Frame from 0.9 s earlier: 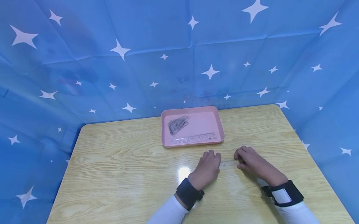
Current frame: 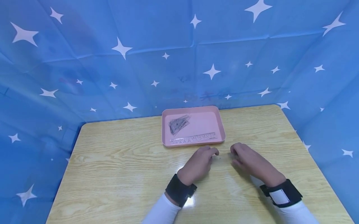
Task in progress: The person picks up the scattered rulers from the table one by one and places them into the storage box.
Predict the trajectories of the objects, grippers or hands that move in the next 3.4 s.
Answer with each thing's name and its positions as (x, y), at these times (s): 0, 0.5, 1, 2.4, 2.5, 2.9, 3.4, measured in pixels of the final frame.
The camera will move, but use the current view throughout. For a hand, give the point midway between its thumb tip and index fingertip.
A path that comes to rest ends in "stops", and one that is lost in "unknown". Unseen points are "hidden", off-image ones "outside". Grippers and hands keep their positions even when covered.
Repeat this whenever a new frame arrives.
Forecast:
small clear plastic ruler: (224, 157) (217, 143) (208, 132) (199, 124) (199, 124) (197, 126) (197, 127)
left hand: (214, 156) (206, 146) (196, 133) (192, 125) stops
right hand: (231, 156) (223, 142) (213, 130) (204, 117) (203, 118) (200, 122) (199, 125)

